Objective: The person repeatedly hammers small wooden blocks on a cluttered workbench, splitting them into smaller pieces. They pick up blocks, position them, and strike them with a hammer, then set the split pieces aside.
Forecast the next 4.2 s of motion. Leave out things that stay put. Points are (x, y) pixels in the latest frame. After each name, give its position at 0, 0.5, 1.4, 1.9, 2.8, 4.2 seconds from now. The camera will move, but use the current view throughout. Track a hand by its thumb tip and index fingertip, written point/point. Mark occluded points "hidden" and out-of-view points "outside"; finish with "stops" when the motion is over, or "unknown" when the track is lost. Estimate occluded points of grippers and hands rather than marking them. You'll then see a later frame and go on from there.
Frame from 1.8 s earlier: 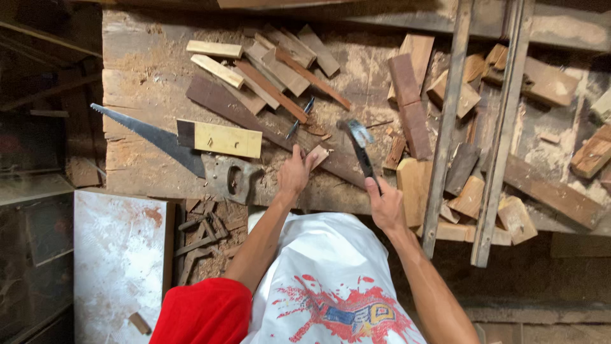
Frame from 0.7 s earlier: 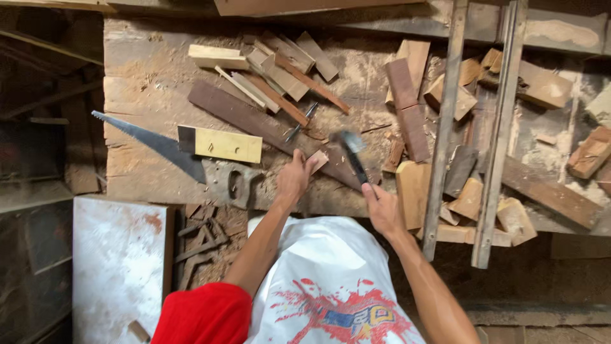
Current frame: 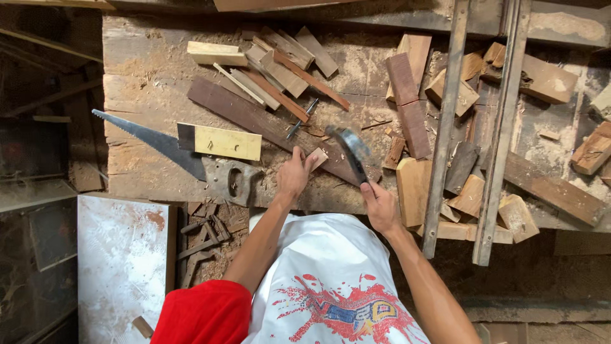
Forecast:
claw hammer: (356, 164) (383, 162) (372, 168) (375, 170) (365, 169) (379, 158)
short wooden block: (317, 158) (320, 161) (338, 171) (322, 150) (320, 155) (328, 148)
left hand: (315, 156)/(301, 158) (324, 161)/(307, 159) (336, 167)/(347, 181) (321, 152)/(320, 151) (320, 169)/(310, 153) (337, 156)/(328, 135)
right hand: (364, 184)/(365, 199) (386, 187)/(384, 204) (379, 194)/(375, 213) (380, 194)/(375, 213) (373, 190)/(376, 199) (385, 186)/(381, 204)

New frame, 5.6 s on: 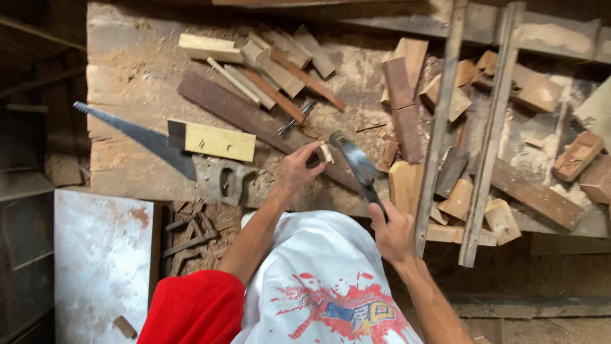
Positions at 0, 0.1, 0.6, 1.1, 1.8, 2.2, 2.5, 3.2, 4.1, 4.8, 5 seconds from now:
claw hammer: (366, 183) (383, 181) (367, 175) (344, 187) (371, 183) (350, 185) (355, 175) (355, 180) (382, 164) (381, 129) (381, 129)
short wooden block: (323, 154) (324, 154) (322, 157) (320, 155) (321, 159) (307, 158) (309, 153) (308, 166) (306, 152) (305, 150) (285, 139)
left hand: (324, 163)/(321, 142) (324, 162)/(321, 141) (325, 164)/(321, 142) (327, 165)/(319, 144) (323, 165)/(320, 143) (321, 161)/(317, 148) (318, 150)/(317, 147) (308, 151)/(316, 171) (297, 130)/(315, 133) (305, 142)/(302, 132) (284, 133)/(277, 125)
right hand: (373, 209)/(381, 201) (384, 211)/(380, 211) (383, 203)/(382, 214) (372, 205)/(376, 227) (394, 209)/(375, 220) (372, 206)/(373, 234) (379, 201)/(377, 228) (372, 203)/(373, 230) (383, 199)/(392, 197) (341, 134)/(344, 136) (302, 119)/(302, 117)

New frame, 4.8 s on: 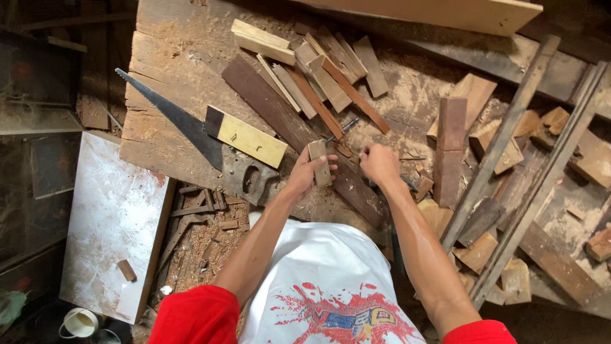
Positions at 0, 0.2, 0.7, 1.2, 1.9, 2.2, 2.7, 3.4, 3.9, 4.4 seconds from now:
short wooden block: (320, 162) (303, 146) (297, 147) (337, 148) (337, 157) (339, 160) (338, 160) (331, 162) (321, 159) (320, 158)
thin wooden slat with jagged end: (295, 92) (295, 92) (304, 92) (352, 136) (352, 148) (356, 147) (354, 151) (348, 154) (336, 148) (335, 146)
left hand: (323, 155)/(323, 142) (303, 140)/(299, 128) (297, 137)/(297, 132) (333, 136)/(340, 133) (330, 139)/(348, 144) (331, 140)/(351, 148) (325, 139)/(349, 145) (322, 144)/(341, 144) (307, 141)/(334, 141) (304, 137)/(336, 143)
right hand: (361, 153)/(364, 155) (325, 132)/(326, 128) (318, 105)/(323, 96) (354, 163)/(363, 156) (350, 174)/(358, 167) (354, 170)/(363, 165) (353, 176)/(361, 170) (369, 173)/(363, 173) (364, 167)/(370, 167) (355, 163)/(364, 163)

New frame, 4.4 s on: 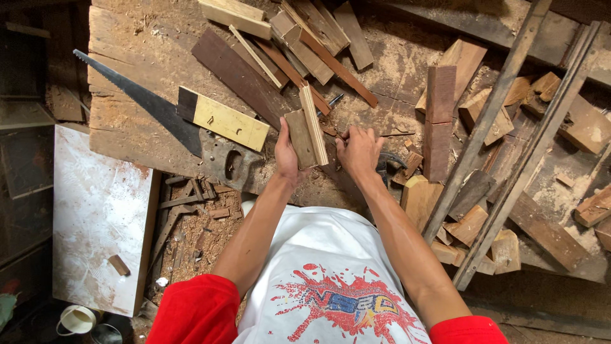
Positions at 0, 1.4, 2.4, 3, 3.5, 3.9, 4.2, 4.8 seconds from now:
short wooden block: (300, 139) (321, 146) (293, 111) (293, 102) (283, 76) (314, 101) (311, 105) (305, 114)
thin wooden slat with jagged end: (313, 125) (341, 139) (323, 124) stops
flat tan wooden slat: (309, 55) (309, 55) (309, 55) (315, 44) (340, 39) (333, 93) (331, 99) (318, 109)
long reddish-brown wood strip: (338, 68) (338, 68) (333, 53) (332, 76) stops
left hand: (280, 118)/(315, 122) (318, 148)/(325, 137) (303, 110)/(293, 102) (292, 94)/(286, 85) (286, 70)/(281, 64) (309, 93)/(313, 87) (308, 99)/(309, 92) (298, 103)/(322, 104)
right hand: (338, 141)/(347, 140) (345, 136)/(344, 134) (354, 76)/(361, 67) (327, 72)/(333, 61) (353, 66)/(352, 61) (338, 124)/(343, 119) (336, 130)/(342, 123) (326, 137)/(331, 129)

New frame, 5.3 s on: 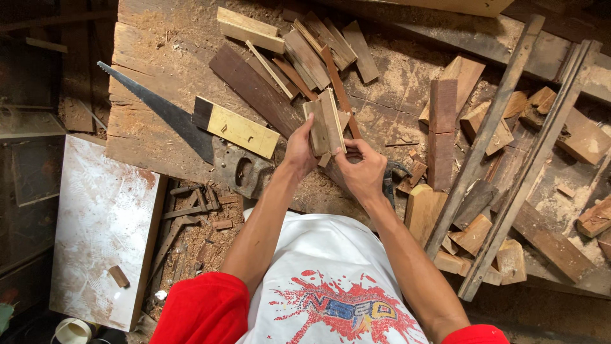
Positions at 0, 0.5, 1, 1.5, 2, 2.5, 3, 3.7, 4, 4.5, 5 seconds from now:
short wooden block: (316, 128) (315, 131) (314, 131) (317, 133) (310, 133) (313, 140) hidden hidden hidden (351, 161) (358, 185)
flat tan wooden slat: (331, 122) (332, 123) (331, 124) (332, 124) (325, 128) (325, 137) (320, 143) (330, 149) (337, 162) (369, 176) (388, 194)
small steel nail: hidden hidden hidden hidden hidden hidden (360, 150) (380, 125) (382, 144) (401, 161) (418, 164)
left hand: (311, 116)/(334, 118) (310, 119)/(329, 119) (308, 120)/(327, 117) (312, 122)/(328, 122) (304, 126)/(316, 131) (302, 121)/(327, 138) (310, 125)/(335, 120) (326, 128)/(352, 119) (334, 134)/(369, 126) (332, 150)/(366, 135) (339, 198)/(365, 161)
right hand: (338, 148)/(344, 141) (342, 147)/(346, 140) (343, 145)/(348, 139) (343, 147)/(347, 141) (331, 158)/(336, 148) (377, 151)/(378, 147) (353, 156)/(359, 157) (371, 138)/(373, 119) (366, 156)/(371, 147) (386, 170)/(393, 164) (394, 179)/(397, 171)

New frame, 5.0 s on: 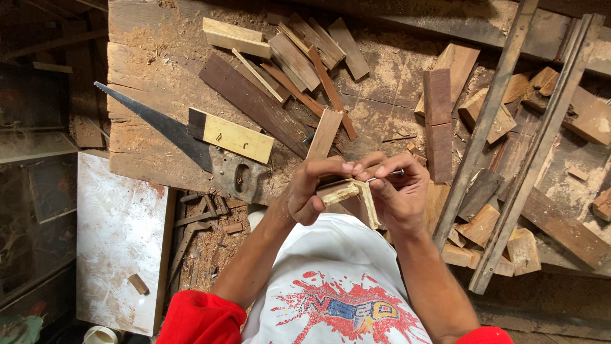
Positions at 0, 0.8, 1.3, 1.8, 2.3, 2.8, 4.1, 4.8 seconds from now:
short wooden block: (337, 193) (336, 163) (324, 158) (324, 152) (328, 142) (333, 129) (351, 205) (300, 159)
flat tan wooden slat: (364, 204) (355, 163) (335, 167) (334, 162) (321, 142) (351, 132) (375, 209) (320, 160)
small steel nail: (382, 177) (373, 139) (363, 144) (358, 150) stops
long rusty nail: (399, 139) (399, 139) (399, 139) (388, 139) (365, 123) (354, 128) (346, 198) (353, 145)
left hand: (318, 209)/(344, 168) (322, 159)/(339, 143) (321, 148)/(325, 143) (320, 143)/(325, 141) (310, 123)/(334, 124) (305, 121)/(327, 101) (364, 227)/(367, 161) (317, 168)/(298, 128)
right hand: (375, 185)/(379, 175) (364, 147)/(362, 142) (364, 151)/(363, 140) (386, 141)/(390, 139) (383, 116)/(385, 110) (376, 127)/(376, 122) (374, 197)/(373, 187) (351, 162)/(350, 145)

